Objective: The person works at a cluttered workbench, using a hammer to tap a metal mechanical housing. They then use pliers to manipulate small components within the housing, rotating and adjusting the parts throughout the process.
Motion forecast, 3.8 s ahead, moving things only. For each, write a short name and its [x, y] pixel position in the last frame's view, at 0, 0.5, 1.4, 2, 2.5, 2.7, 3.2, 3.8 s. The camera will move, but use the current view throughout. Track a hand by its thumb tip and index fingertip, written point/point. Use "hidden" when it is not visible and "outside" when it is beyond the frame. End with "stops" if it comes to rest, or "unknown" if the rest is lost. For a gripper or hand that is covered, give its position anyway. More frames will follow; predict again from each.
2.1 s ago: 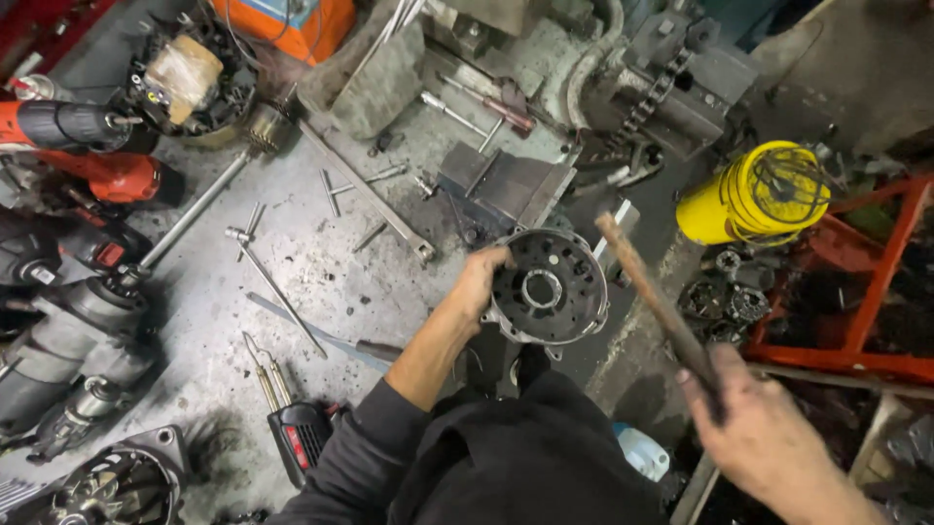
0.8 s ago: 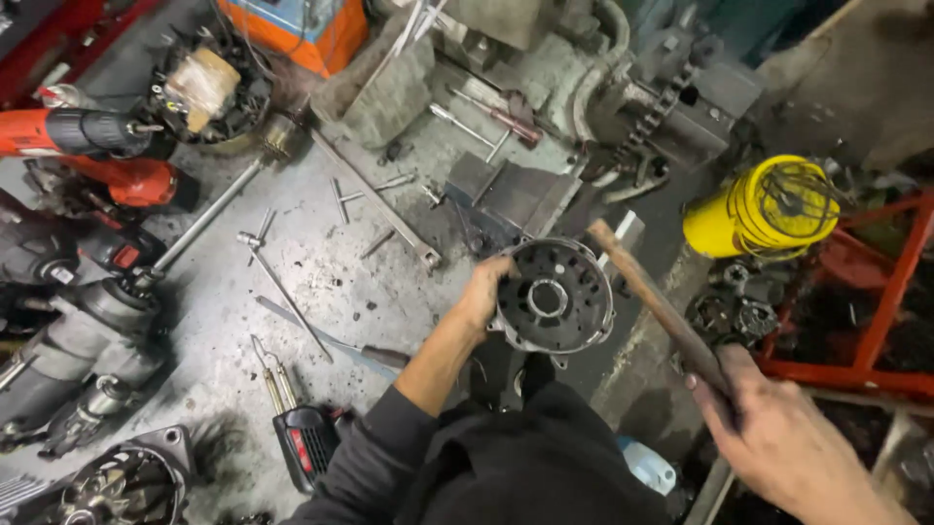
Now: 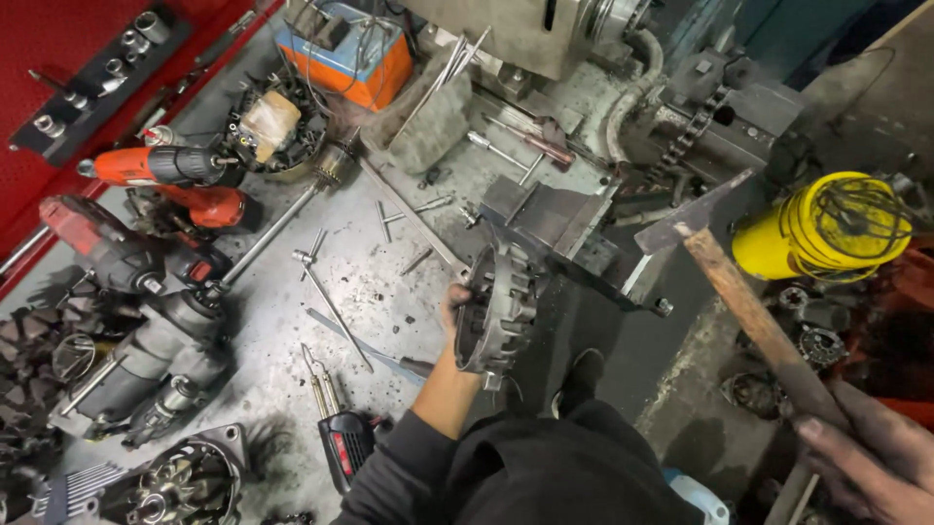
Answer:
round metal alternator housing: [495, 309] [470, 324] [542, 358] [580, 333] [579, 313] [580, 314] [589, 308] [591, 309]
wooden-handled hammer: [752, 318] [723, 330] [710, 271] [766, 301] [680, 357] [678, 351] [665, 340] [671, 341]
left hand: [465, 293]/[509, 273] [472, 293]/[498, 301] [484, 343]/[516, 296] [533, 312]/[546, 296] [538, 267]/[557, 272] [541, 264]/[557, 266] stops
right hand: [803, 429]/[807, 412] [780, 445]/[774, 413] [602, 409]/[630, 368] [738, 403]/[763, 403] [721, 440]/[738, 412] [721, 429]/[742, 399] [724, 419]/[754, 403] [742, 417]/[750, 396]

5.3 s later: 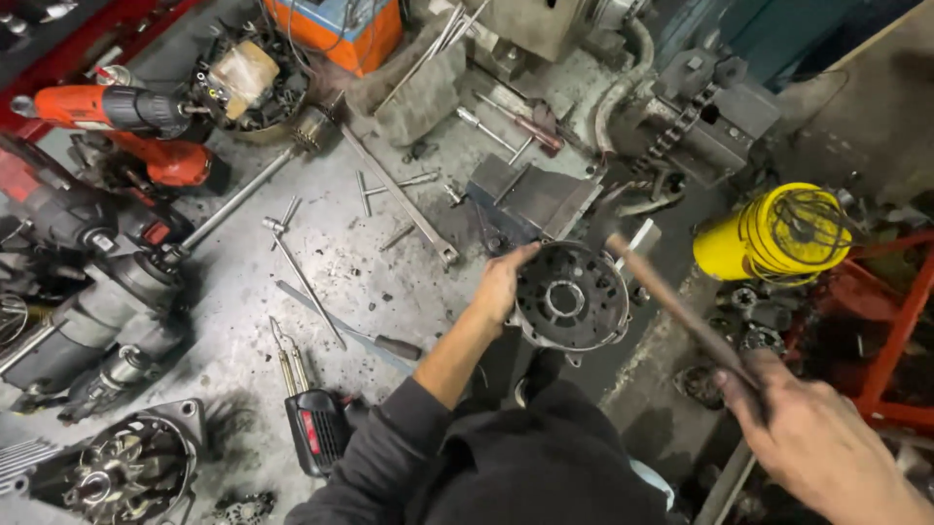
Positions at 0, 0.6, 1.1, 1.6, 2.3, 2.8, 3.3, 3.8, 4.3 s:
round metal alternator housing: [571, 296] [571, 299] [565, 305] [457, 370] [429, 369] [453, 348] [464, 367] [467, 384] [473, 384]
wooden-handled hammer: [680, 312] [658, 328] [674, 327] [478, 264] [365, 295] stops
left hand: [523, 253]/[541, 252] [526, 253]/[540, 250] [520, 256]/[534, 259] [387, 361]/[405, 332] [433, 438]/[400, 376] [437, 418]/[422, 375] [437, 419]/[434, 399] [450, 431]/[444, 402] [452, 433]/[448, 407]
right hand: [721, 389]/[743, 373] [705, 394]/[727, 383] [721, 418]/[718, 385] [530, 300]/[536, 275] [463, 350]/[442, 310] [490, 358]/[484, 292] [498, 382]/[493, 308] [493, 396]/[483, 329] [496, 408]/[489, 330]

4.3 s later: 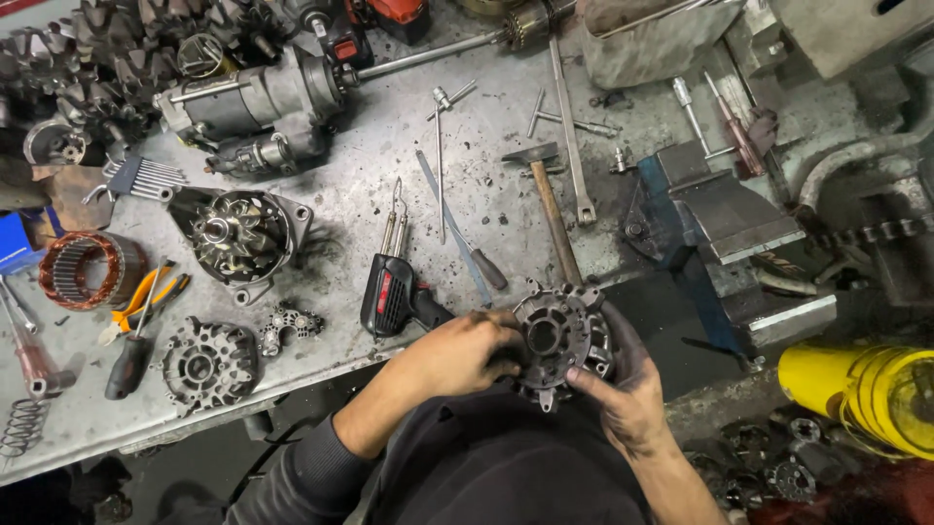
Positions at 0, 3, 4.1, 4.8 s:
round metal alternator housing: [556, 343] [287, 272] [327, 248] [320, 247]
long-nose pliers with orange and black handles: hidden hidden [454, 238] [478, 252]
left hand: [514, 371]/[521, 348] [251, 300]/[259, 289] [279, 254]/[300, 234] [304, 260]/[304, 230]
right hand: [568, 376]/[595, 305] outside [482, 257]/[440, 199] [486, 275]/[474, 229]

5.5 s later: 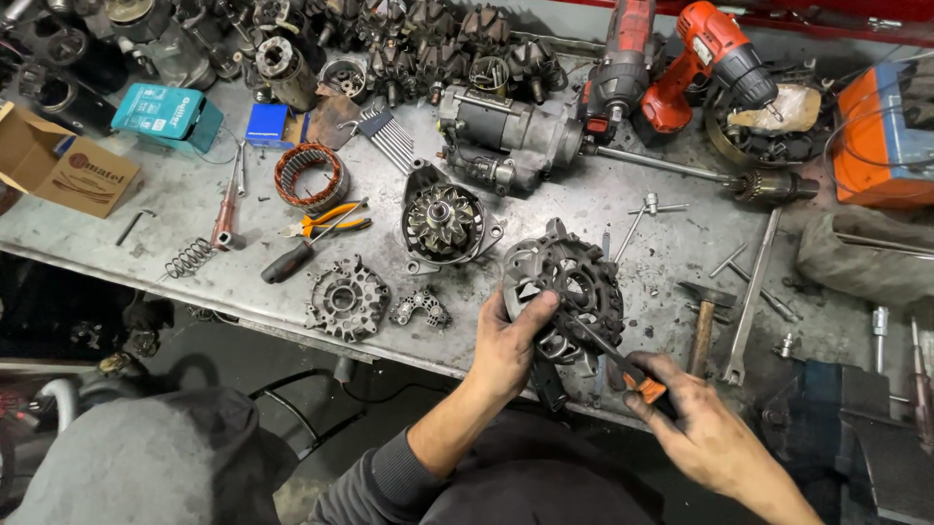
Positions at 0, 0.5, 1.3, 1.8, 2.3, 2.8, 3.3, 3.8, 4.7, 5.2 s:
round metal alternator housing: [562, 295] [564, 302] [565, 321] [564, 304] [563, 325] [559, 326] [561, 331] [566, 329] [564, 322] [573, 322]
long-nose pliers with orange and black handles: [636, 379] [643, 386] [649, 382] [663, 408] [710, 371] [698, 368] [687, 364] [679, 377] [663, 413] [671, 406]
left hand: [552, 298]/[551, 271] [558, 306]/[558, 286] [560, 319]/[557, 303] [557, 342]/[550, 305] [537, 336]/[539, 302] [538, 343]/[538, 308] [550, 356]/[548, 327] [553, 363]/[549, 329] [545, 361]/[549, 325] [554, 365]/[561, 330]
right hand: [633, 405]/[637, 356] [649, 415]/[649, 371] [650, 409]/[659, 370] [670, 437]/[671, 391] [713, 397]/[715, 337] [724, 407]/[713, 339] [719, 383]/[704, 336] [673, 398]/[686, 341] [676, 429]/[635, 417] [677, 430]/[649, 420]

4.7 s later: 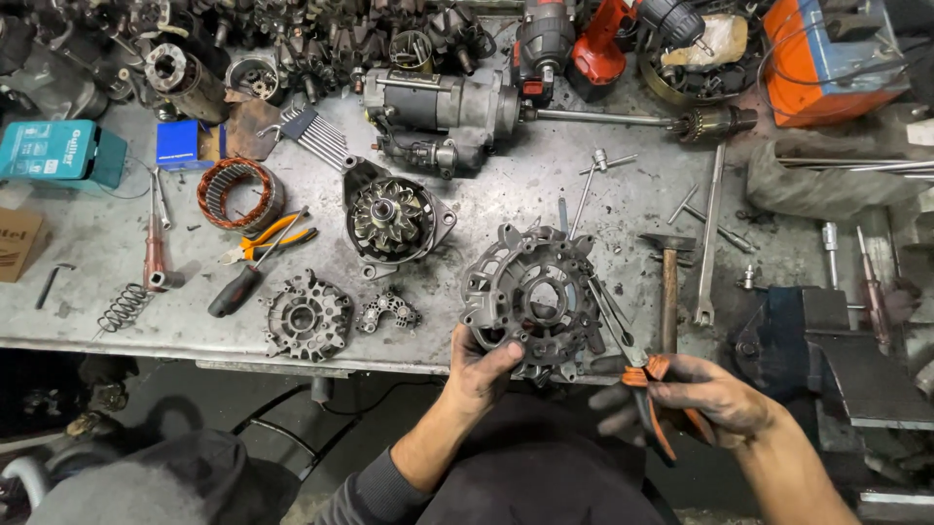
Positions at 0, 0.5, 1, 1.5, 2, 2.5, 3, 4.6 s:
long-nose pliers with orange and black handles: [642, 372] [650, 362] [652, 361] [697, 309] [684, 299] [678, 294] [669, 314] [637, 291]
left hand: [518, 346]/[516, 307] [528, 348]/[529, 310] [534, 348]/[534, 315] [514, 323]/[514, 287] [522, 325]/[514, 288] [533, 329]/[521, 296] [523, 320]/[518, 282] unknown
right hand: [658, 386]/[617, 381] [659, 386]/[630, 380] [665, 385]/[639, 370] [720, 354]/[698, 278] [725, 321]/[675, 271] [709, 314]/[668, 266] [667, 345]/[673, 271] [631, 199]/[659, 171]

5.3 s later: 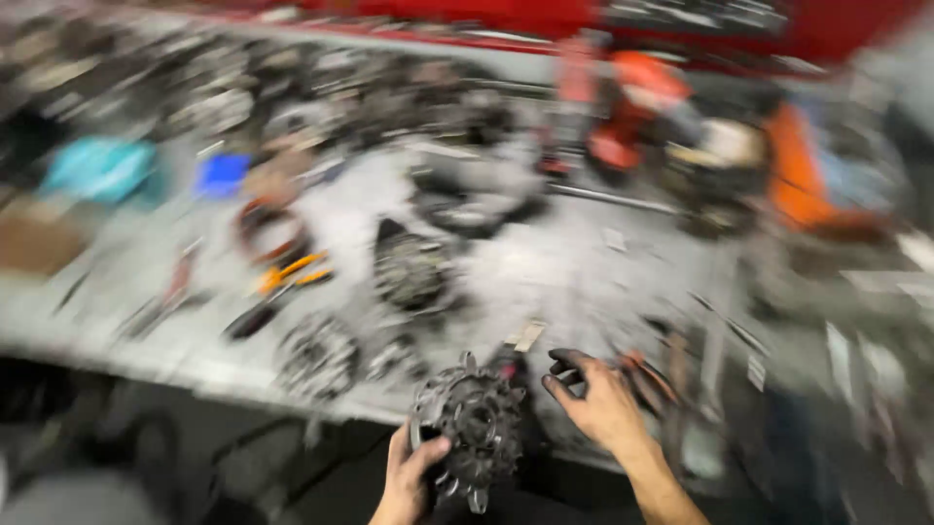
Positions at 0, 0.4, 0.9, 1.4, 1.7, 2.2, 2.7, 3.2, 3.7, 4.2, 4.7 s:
round metal alternator housing: [467, 429] [292, 479] [229, 466] [223, 440] [217, 442] [234, 424] [257, 420] [257, 424] [245, 421] [264, 412] [269, 411]
side cutters with yellow-orange handles: [289, 274] [289, 274] [287, 283] [285, 281] [272, 262] [338, 332] [316, 322] [324, 325] [320, 322] [363, 320] [369, 326]
left hand: [436, 446]/[442, 415] [264, 515]/[265, 477] [195, 503]/[205, 471] [190, 472]/[201, 441] [183, 474]/[195, 444] [188, 464]/[219, 428] [209, 449]/[236, 419] [219, 449]/[236, 415] [226, 448]/[230, 412] [220, 437]/[241, 407] [220, 437]/[246, 406]
right hand: [541, 386]/[549, 361] [290, 279]/[295, 266] [295, 298]/[304, 254] [280, 304]/[297, 278] [268, 285]/[284, 254] [332, 341]/[320, 311] [321, 332]/[280, 308] [321, 333]/[287, 315] [320, 330]/[288, 314] [379, 320]/[345, 302] [391, 340]/[345, 308]

